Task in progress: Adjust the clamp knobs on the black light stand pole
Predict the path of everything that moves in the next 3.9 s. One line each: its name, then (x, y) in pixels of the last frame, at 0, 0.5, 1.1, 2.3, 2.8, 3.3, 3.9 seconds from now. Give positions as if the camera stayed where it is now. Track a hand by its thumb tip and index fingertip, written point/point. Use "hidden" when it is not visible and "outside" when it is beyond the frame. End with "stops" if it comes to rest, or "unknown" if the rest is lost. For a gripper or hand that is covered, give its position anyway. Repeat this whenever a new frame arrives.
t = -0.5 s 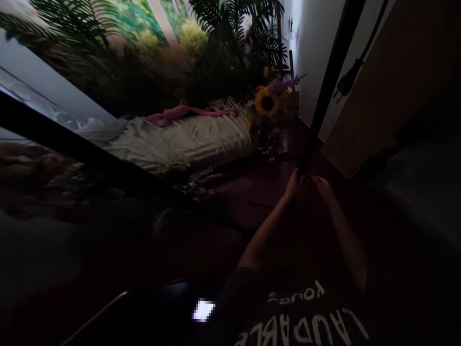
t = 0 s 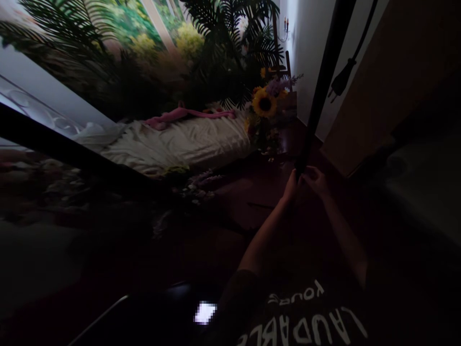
black light stand pole: (321, 96) (322, 89) (324, 83) (319, 100) (315, 110) stops
right hand: (303, 174)/(304, 168) (289, 155)/(293, 164) (298, 151)/(301, 146) (307, 178)/(309, 177) (294, 197)/(298, 195) (249, 206)/(249, 205) (220, 204)/(224, 207)

